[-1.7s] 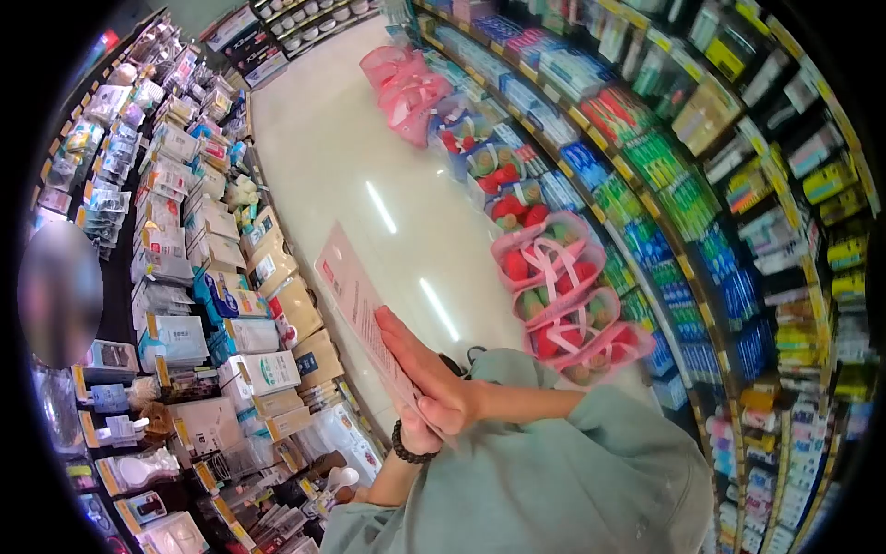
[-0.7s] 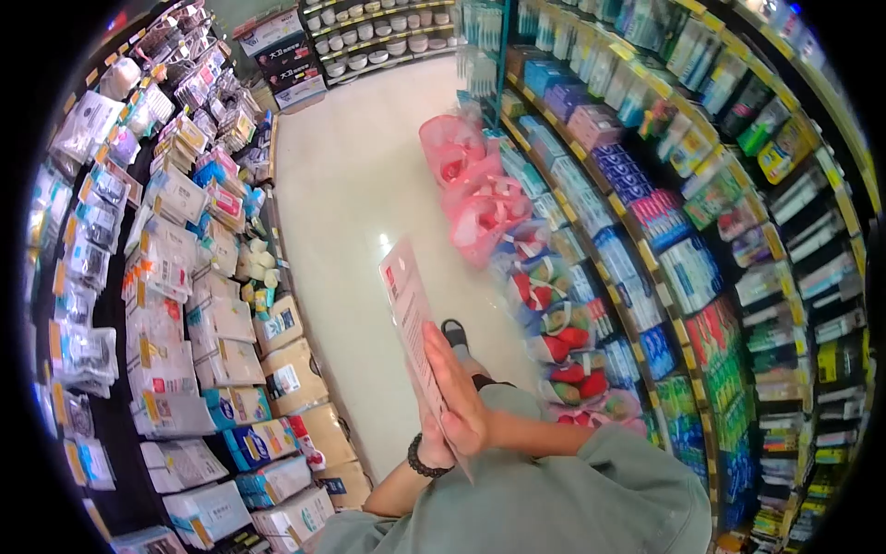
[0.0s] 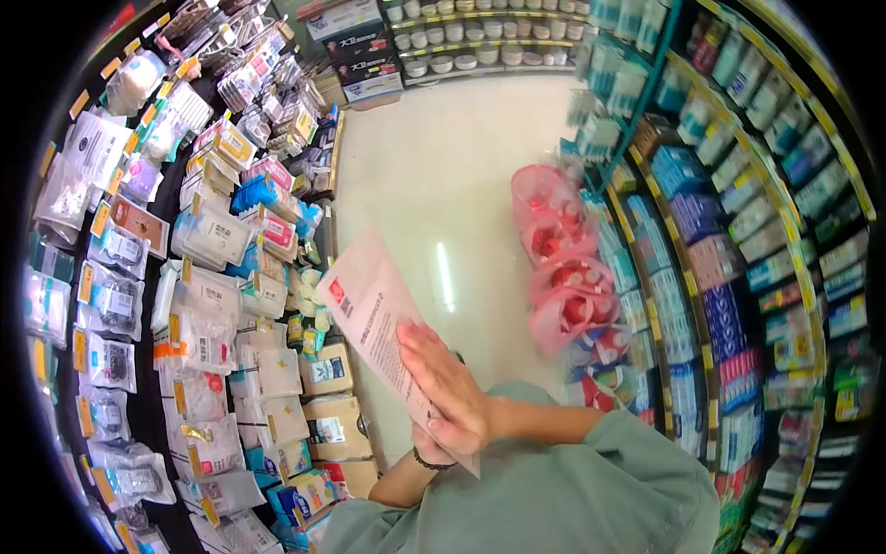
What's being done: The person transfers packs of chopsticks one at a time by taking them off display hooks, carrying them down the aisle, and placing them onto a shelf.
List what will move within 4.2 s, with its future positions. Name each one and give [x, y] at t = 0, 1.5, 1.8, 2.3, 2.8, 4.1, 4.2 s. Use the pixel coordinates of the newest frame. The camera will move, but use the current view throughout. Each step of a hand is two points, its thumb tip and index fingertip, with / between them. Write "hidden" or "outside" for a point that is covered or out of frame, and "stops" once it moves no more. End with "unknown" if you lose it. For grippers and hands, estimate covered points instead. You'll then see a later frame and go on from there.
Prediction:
light blue pack of metal chopsticks: [392, 339] [389, 9] [375, 3] [363, 7] outside outside outside
right hand: [425, 420]/[409, 349] [373, 11]/[380, 3] [372, 5]/[374, 0] [366, 5]/[366, 4] outside outside outside

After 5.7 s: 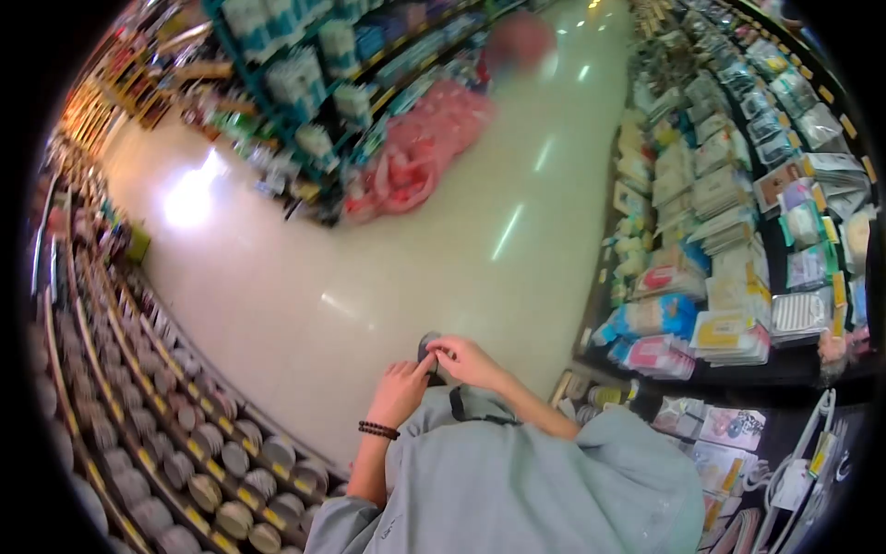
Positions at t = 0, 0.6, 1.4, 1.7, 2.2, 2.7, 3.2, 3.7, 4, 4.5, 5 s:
left hand: [428, 378]/[431, 358] [529, 216]/[540, 204] [601, 102]/[610, 96] [622, 76]/[628, 74] [640, 62]/[641, 58] [645, 49]/[646, 48] [650, 30]/[651, 29] [648, 23]/[649, 24] [645, 18]/[645, 18] [644, 10]/[645, 11] [658, 13]/[659, 14]
right hand: [439, 358]/[432, 353] [540, 207]/[533, 204] [611, 102]/[602, 99] [629, 79]/[622, 76] [643, 61]/[639, 59] [647, 51]/[644, 49] [652, 32]/[649, 31] [650, 23]/[648, 23] [647, 18]/[645, 17] [646, 12]/[643, 11] [662, 16]/[661, 16]

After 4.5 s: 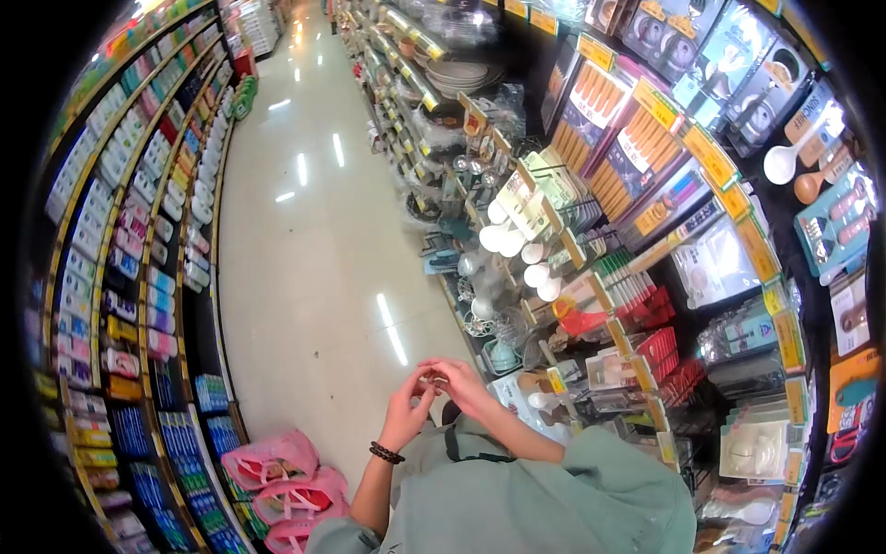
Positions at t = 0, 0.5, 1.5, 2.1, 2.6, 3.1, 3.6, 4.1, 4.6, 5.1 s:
light blue pack of metal chopsticks: [556, 89] [556, 89] [547, 95] [546, 73] [534, 56] [495, 67] [476, 273] [516, 515] outside hidden
left hand: [433, 390]/[431, 369] [461, 235]/[466, 230] [545, 106]/[539, 69] [525, 88]/[529, 51] [505, 72]/[511, 45] [463, 94]/[475, 65] [423, 252]/[479, 256] [506, 498]/[538, 514] outside unknown
right hand: [436, 366]/[421, 367] [476, 212]/[470, 204] [538, 112]/[553, 115] [508, 94]/[532, 96] [485, 81]/[502, 81] [444, 99]/[462, 93] [455, 271]/[495, 282] [504, 519]/[538, 540] outside unknown

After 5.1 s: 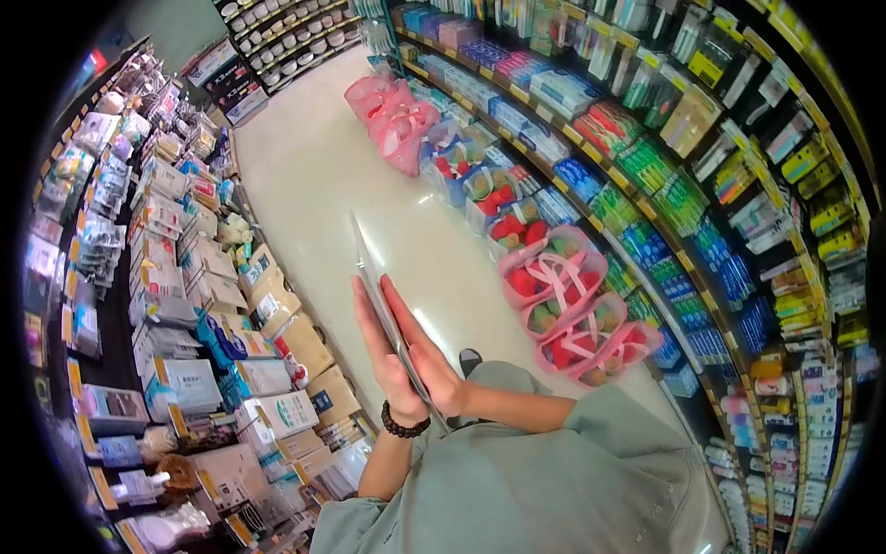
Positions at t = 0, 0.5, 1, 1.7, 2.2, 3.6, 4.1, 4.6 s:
light blue pack of metal chopsticks: [390, 321] [344, 165] [265, 86] [235, 42] [255, 26] [234, 25] [222, 25] [220, 25]
left hand: [387, 355]/[358, 288] [339, 162]/[331, 149] [270, 91]/[262, 88] [250, 41]/[247, 43] [251, 27]/[250, 22] [238, 26]/[235, 27] [225, 26]/[223, 27] [220, 24]/[218, 26]
right hand: [407, 353]/[392, 286] [347, 162]/[340, 140] [273, 85]/[267, 80] [246, 42]/[241, 33] [255, 33]/[254, 32] [238, 21]/[234, 21] [225, 22]/[222, 23] [223, 24]/[221, 27]

